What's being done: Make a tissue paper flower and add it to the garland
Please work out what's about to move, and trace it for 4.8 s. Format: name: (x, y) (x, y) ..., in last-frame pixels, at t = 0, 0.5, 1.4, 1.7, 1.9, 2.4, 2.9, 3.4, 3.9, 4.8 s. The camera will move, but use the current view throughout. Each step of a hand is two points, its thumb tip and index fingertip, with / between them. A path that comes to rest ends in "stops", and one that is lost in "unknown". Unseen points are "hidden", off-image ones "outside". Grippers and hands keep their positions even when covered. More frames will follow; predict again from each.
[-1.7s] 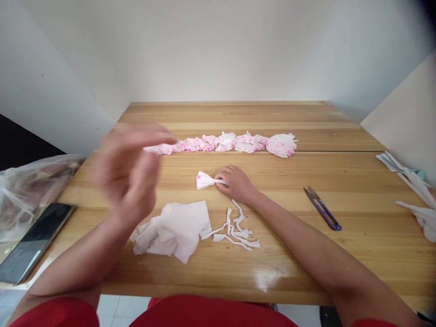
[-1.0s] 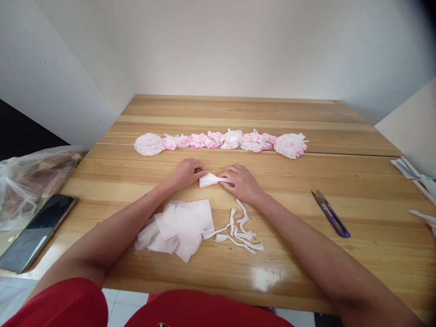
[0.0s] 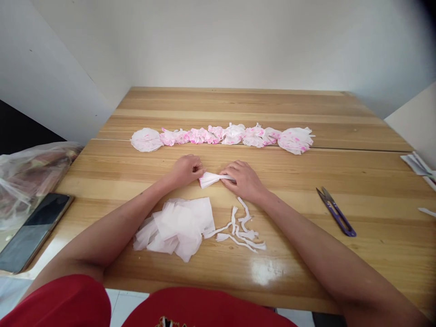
pleated white tissue with pink edges: (217, 178) (217, 177) (218, 176) (217, 177) (217, 177) (216, 176) (216, 175) (214, 165) (215, 158) (215, 157)
twisted white tissue strip: (218, 231) (218, 231) (218, 231) (218, 231) (218, 231) (221, 228) (230, 203) (250, 183) (202, 166) (201, 159)
left hand: (203, 169)/(196, 173) (204, 161)/(203, 164) (215, 177)/(212, 176) (212, 176)/(207, 178) (211, 176)/(207, 179) (209, 177)/(209, 177) (210, 177)/(209, 176) (208, 169)/(207, 167) (205, 166)/(205, 168) (207, 167)/(208, 165)
right hand: (221, 178)/(220, 176) (222, 178)/(219, 176) (227, 172)/(225, 165) (242, 192)/(238, 192) (247, 214)/(243, 216) (227, 226)/(232, 227) (236, 214)/(239, 215) (241, 197)/(237, 190) (210, 170)/(206, 165) (211, 166)/(211, 166)

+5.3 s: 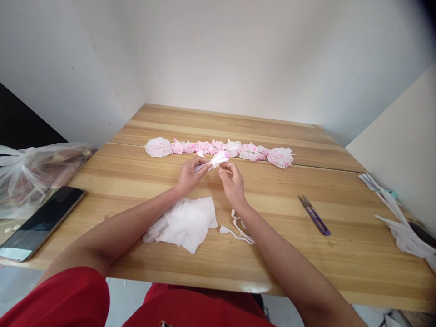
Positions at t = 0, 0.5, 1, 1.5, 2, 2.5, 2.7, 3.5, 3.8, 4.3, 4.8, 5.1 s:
pleated white tissue with pink edges: (214, 162) (215, 169) (212, 165) (212, 166) (210, 163) (210, 165) (211, 164) (212, 163) (212, 165) (212, 165) (215, 167) (223, 167)
twisted white tissue strip: (211, 168) (216, 169) (214, 169) (212, 167) (211, 167) (215, 169) (209, 164) (212, 167) (214, 170) (213, 168) (214, 169) (223, 166)
right hand: (221, 170)/(220, 167) (218, 173)/(213, 163) (217, 175)/(209, 172) (220, 169)/(210, 175) (215, 173)/(211, 173) (229, 161)/(216, 168) (220, 169)/(219, 169) (214, 170)/(214, 174) (213, 171)/(215, 176) (214, 171)/(212, 171) (216, 171)/(213, 176) (221, 169)/(220, 174)

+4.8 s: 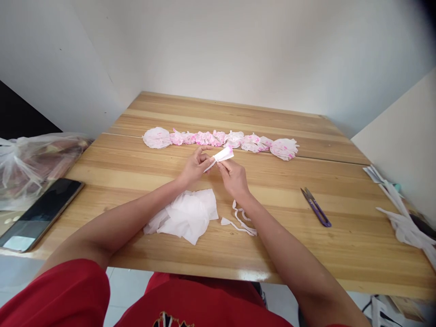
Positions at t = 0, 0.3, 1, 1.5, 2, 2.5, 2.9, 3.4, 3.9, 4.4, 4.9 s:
pleated white tissue with pink edges: (217, 158) (225, 159) (223, 167) (216, 163) (222, 172) (222, 172) (221, 165) (222, 168) (219, 168) (224, 175) (228, 170)
twisted white tissue strip: (216, 161) (225, 158) (223, 168) (217, 163) (222, 172) (222, 173) (224, 171) (222, 169) (219, 168) (224, 175) (227, 169)
left hand: (218, 158)/(214, 149) (209, 149)/(214, 158) (224, 172)/(228, 178) (217, 165)/(221, 169) (222, 175)/(219, 180) (224, 172)/(218, 180) (222, 169)/(214, 177) (221, 167)/(213, 175) (221, 174)/(219, 178) (225, 187)/(215, 185) (223, 181)/(219, 186)
right hand: (218, 163)/(214, 168) (223, 160)/(222, 165) (218, 171)/(221, 174) (227, 163)/(224, 166) (227, 172)/(225, 174) (224, 175)/(226, 176) (221, 176)/(224, 156) (229, 168)/(226, 154) (223, 177)/(217, 186) (223, 175)/(213, 174) (228, 169)/(220, 170)

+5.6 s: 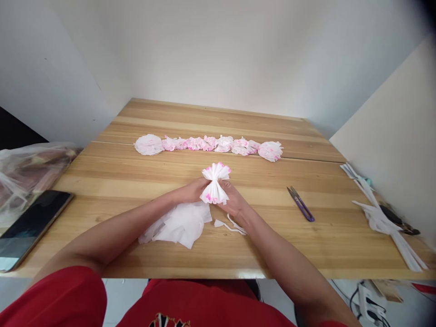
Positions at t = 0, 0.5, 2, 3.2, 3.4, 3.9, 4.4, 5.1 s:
pleated white tissue with pink edges: (215, 183) (214, 187) (205, 175) (207, 176) (208, 172) (211, 178) (219, 192) (214, 192)
left hand: (222, 202)/(224, 193) (227, 207)/(231, 194) (220, 182)/(217, 184) (220, 184)/(226, 174) (219, 175)/(225, 163) (226, 181)/(231, 161) (235, 218)/(235, 185) (232, 216)/(227, 198)
right hand: (218, 181)/(213, 190) (210, 184)/(217, 194) (208, 182)/(215, 192) (213, 184)/(218, 196) (213, 183)/(217, 193) (214, 193)/(219, 202) (217, 202)/(219, 211) (213, 202)/(213, 211)

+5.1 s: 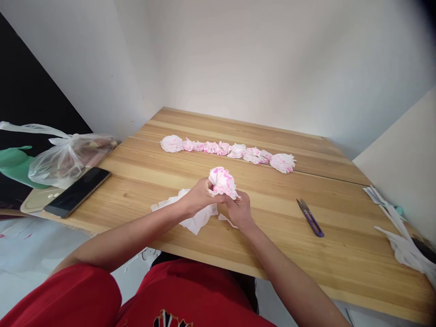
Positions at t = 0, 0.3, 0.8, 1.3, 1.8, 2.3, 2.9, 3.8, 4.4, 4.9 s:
pleated white tissue with pink edges: (222, 183) (218, 183) (215, 183) (220, 185) (220, 182) (217, 187) (210, 186) (208, 189) (205, 189) (220, 188)
left hand: (234, 201)/(233, 189) (231, 195)/(233, 190) (225, 187)/(220, 196) (229, 203)/(228, 191) (228, 190)/(216, 199) (226, 200)/(222, 198) (222, 190)/(223, 189) (219, 185)/(220, 195) (214, 184)/(212, 199) (224, 198)/(226, 189)
right hand: (220, 193)/(219, 203) (219, 191)/(215, 203) (214, 192)/(211, 204) (216, 194)/(218, 203) (218, 190)/(215, 202) (218, 196)/(216, 204) (214, 195)/(213, 206) (212, 196)/(210, 207) (210, 198)/(209, 209) (221, 196)/(222, 206)

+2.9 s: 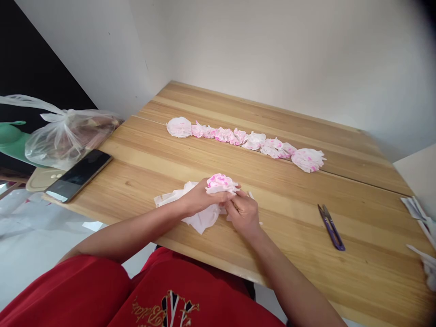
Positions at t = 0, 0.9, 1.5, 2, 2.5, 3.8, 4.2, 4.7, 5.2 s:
pleated white tissue with pink edges: (221, 185) (219, 190) (215, 190) (233, 188) (238, 192) (233, 187) (236, 193) (231, 191) (236, 197)
left hand: (237, 195)/(237, 191) (236, 192)/(234, 200) (229, 190)/(224, 204) (238, 203)/(240, 190) (230, 195)/(235, 199) (230, 182)/(225, 185) (237, 199)/(228, 209) (233, 197)/(226, 198) (233, 198)/(221, 209)
right hand: (225, 196)/(222, 207) (222, 198)/(218, 208) (220, 199)/(217, 209) (233, 196)/(233, 208) (233, 201)/(229, 205) (235, 196)/(230, 196) (224, 203)/(228, 207) (252, 184)/(238, 183) (241, 192)/(236, 193)

